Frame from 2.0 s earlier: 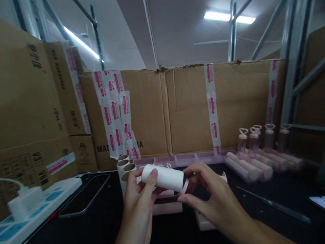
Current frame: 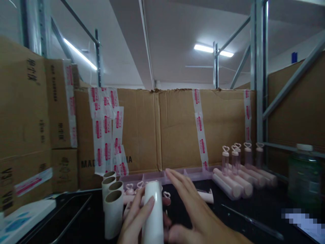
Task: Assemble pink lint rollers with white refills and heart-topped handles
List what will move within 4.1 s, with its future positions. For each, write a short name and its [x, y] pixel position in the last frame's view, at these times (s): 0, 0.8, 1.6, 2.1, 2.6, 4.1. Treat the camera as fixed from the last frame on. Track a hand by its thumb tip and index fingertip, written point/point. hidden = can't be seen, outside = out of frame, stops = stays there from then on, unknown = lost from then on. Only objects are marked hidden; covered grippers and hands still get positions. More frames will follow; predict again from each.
white lint refill roll: [153, 213] [132, 209] [126, 205] [143, 204] [156, 204] [152, 221]
pink roller housing: [155, 230] [155, 230] [159, 213] [165, 193] [167, 195] [165, 223]
left hand: [161, 196]/[151, 183] [135, 186]/[133, 179] [126, 186]/[126, 176] [139, 190]/[136, 181] [157, 194]/[141, 189] [156, 203]/[151, 183]
right hand: [163, 237]/[164, 174] [174, 229]/[169, 221] [161, 212]/[158, 209] [168, 186]/[161, 194] [172, 189]/[162, 194] [161, 211]/[155, 215]

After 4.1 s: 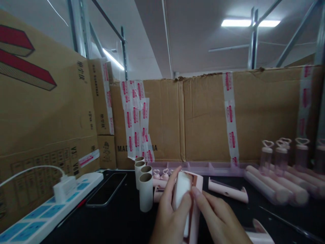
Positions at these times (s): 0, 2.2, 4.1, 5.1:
white lint refill roll: [182, 202] [191, 199] [166, 185] [166, 183]
pink roller housing: [195, 207] [206, 203] [177, 186] [177, 186]
left hand: [186, 186]/[178, 168] [204, 192]/[188, 167] [173, 170]/[178, 176] [180, 172]/[166, 161]
right hand: [192, 195]/[183, 197] [208, 182]/[196, 171] [179, 209]/[168, 200] [206, 192]/[197, 180]

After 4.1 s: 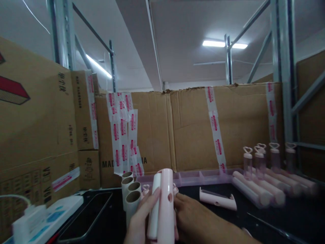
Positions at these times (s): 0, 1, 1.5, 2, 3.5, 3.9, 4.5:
translucent pink handle tube: hidden [195, 199] [195, 201] [195, 200] [197, 206] [197, 205] [200, 204]
left hand: [162, 188]/[168, 193] [170, 189]/[156, 177] [173, 191]/[159, 179] [170, 190]/[163, 182] unknown
right hand: [171, 231]/[159, 222] [196, 208]/[187, 197] [198, 207]/[186, 200] [205, 204]/[190, 202] [194, 187]/[197, 214] [190, 199]/[195, 212] [195, 217]/[191, 201]

